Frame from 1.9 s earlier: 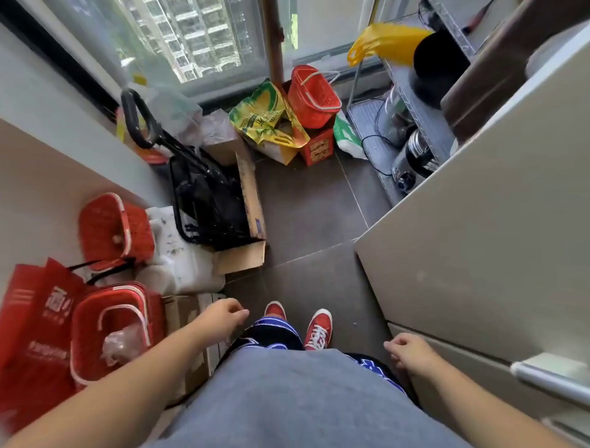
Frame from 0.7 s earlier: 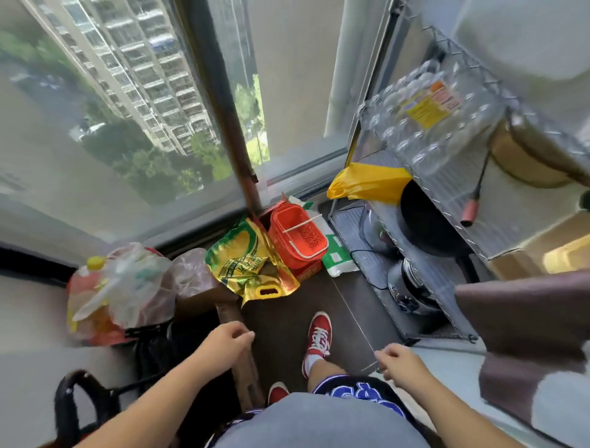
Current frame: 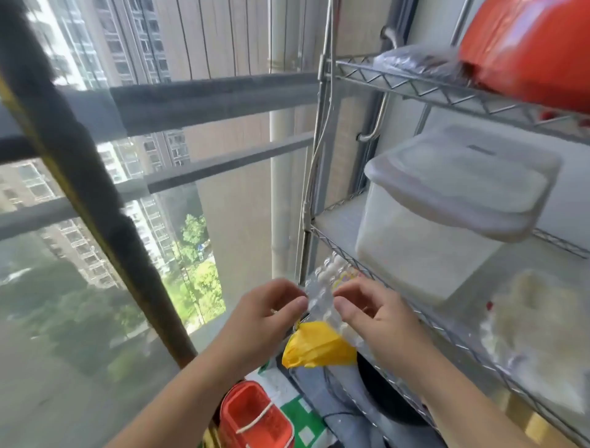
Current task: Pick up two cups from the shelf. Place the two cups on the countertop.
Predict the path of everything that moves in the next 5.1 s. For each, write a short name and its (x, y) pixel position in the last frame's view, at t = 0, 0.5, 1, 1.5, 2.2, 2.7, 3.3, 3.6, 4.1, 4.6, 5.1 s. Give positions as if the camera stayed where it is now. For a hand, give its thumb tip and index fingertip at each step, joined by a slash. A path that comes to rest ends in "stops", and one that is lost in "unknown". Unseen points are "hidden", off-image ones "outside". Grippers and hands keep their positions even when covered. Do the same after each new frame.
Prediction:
white patterned mug with handle: hidden outside outside outside outside hidden hidden hidden (557, 392) outside hidden
left hand: (305, 299)/(307, 303) (410, 60)/(409, 72) outside outside outside outside unknown
right hand: (335, 303)/(331, 296) (439, 71)/(436, 62) unknown

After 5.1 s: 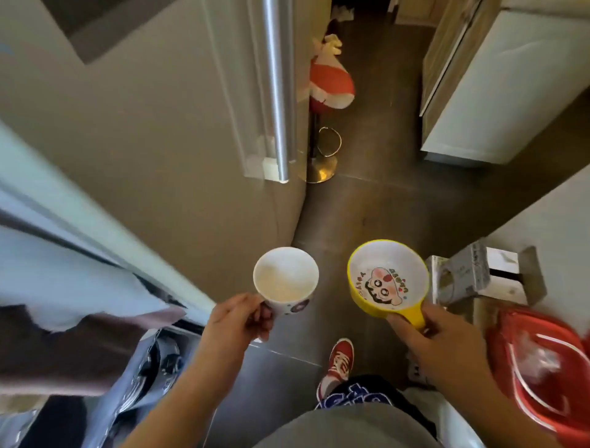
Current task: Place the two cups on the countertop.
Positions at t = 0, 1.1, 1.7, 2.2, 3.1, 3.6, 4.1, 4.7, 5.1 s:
white patterned mug with handle: (286, 280) (403, 114) (485, 76) (496, 51) outside outside outside outside outside
yellow cartoon cup with handle: (388, 279) (473, 129) (533, 120) (549, 74) outside outside outside outside outside
left hand: (261, 299)/(258, 322) (381, 121)/(395, 118) (464, 79)/(476, 73) (477, 52)/(490, 47) outside outside outside outside outside
right hand: (387, 319)/(404, 336) (475, 130)/(476, 149) (526, 126)/(536, 126) (546, 74)/(550, 84) outside outside outside outside outside

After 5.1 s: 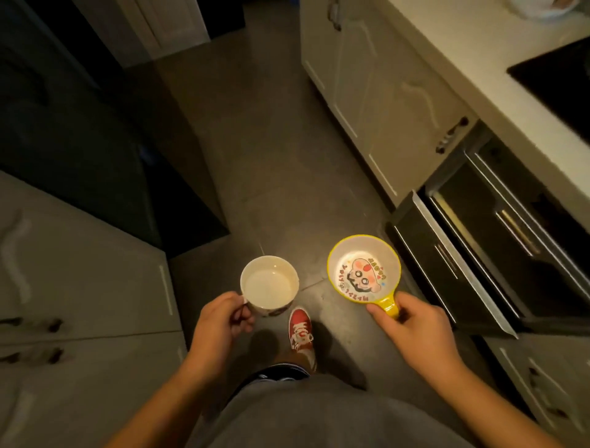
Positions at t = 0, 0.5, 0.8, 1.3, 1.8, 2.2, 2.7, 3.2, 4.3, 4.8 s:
white patterned mug with handle: (269, 285) (288, 150) (292, 94) (229, 63) outside outside outside outside outside outside
yellow cartoon cup with handle: (363, 270) (384, 182) (372, 123) (288, 38) (289, 6) outside outside outside outside outside
left hand: (240, 297)/(243, 317) (263, 156)/(270, 158) (269, 100)/(279, 102) (211, 75)/(220, 68) (193, 1)/outside outside outside outside outside outside
right hand: (370, 310)/(399, 327) (383, 206)/(397, 212) (375, 139)/(386, 135) (296, 39)/(312, 44) (286, 6)/(296, 5) outside outside outside outside outside

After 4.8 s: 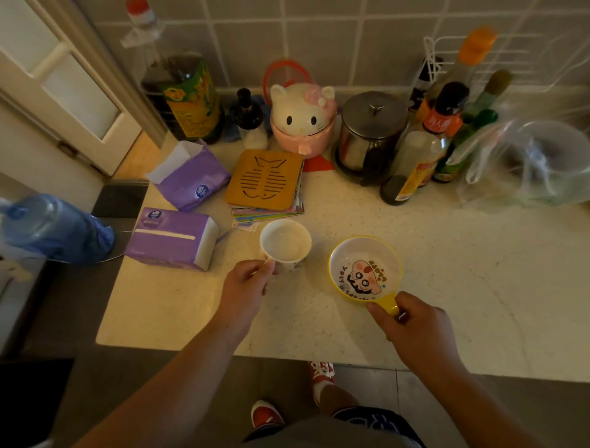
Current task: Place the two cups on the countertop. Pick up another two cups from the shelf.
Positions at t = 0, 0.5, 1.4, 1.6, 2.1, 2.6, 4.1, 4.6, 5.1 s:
yellow cartoon cup with handle: (365, 270) (358, 262) (354, 244) (354, 244) (354, 244) (354, 244) hidden hidden hidden
left hand: (271, 260)/(280, 268) (265, 261)/(272, 267) (278, 297)/(249, 260) (278, 297)/(250, 262) (254, 321)/(241, 291) (222, 437)/(211, 447) outside outside outside
right hand: (371, 305)/(394, 324) (360, 296)/(383, 315) (355, 274)/(371, 292) (356, 274)/(371, 293) (365, 317)/(378, 315) outside outside outside outside

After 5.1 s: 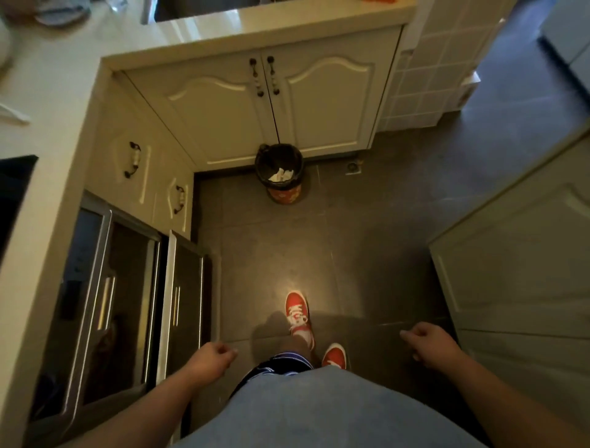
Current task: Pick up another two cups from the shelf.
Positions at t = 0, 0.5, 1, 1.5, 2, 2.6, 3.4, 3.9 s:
left hand: (235, 353)/(233, 360) (261, 225)/(258, 232) (350, 132)/(349, 137) (356, 95)/(350, 100) (484, 44)/(473, 50) (539, 19)/(532, 24) outside outside
right hand: (400, 334)/(407, 344) (410, 252)/(416, 263) (445, 210)/(448, 215) (464, 93)/(463, 98) (544, 105)/(543, 111) outside outside outside

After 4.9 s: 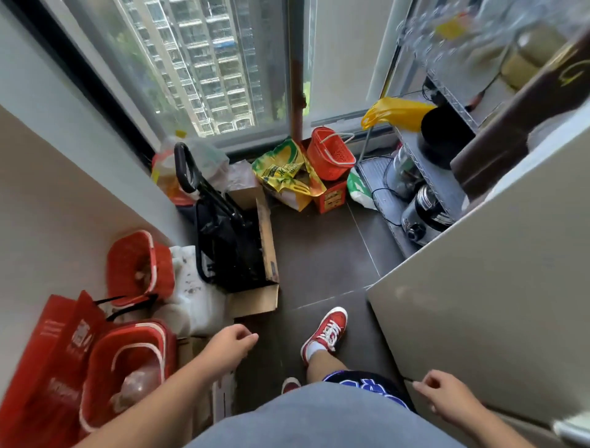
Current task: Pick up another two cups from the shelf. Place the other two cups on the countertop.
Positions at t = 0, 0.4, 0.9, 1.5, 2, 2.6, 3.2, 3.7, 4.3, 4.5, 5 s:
left hand: (257, 336)/(255, 343) (334, 214)/(333, 221) (447, 44)/(446, 55) outside unknown
right hand: (414, 388)/(429, 400) (398, 257)/(405, 262) (446, 91)/(447, 97) outside unknown

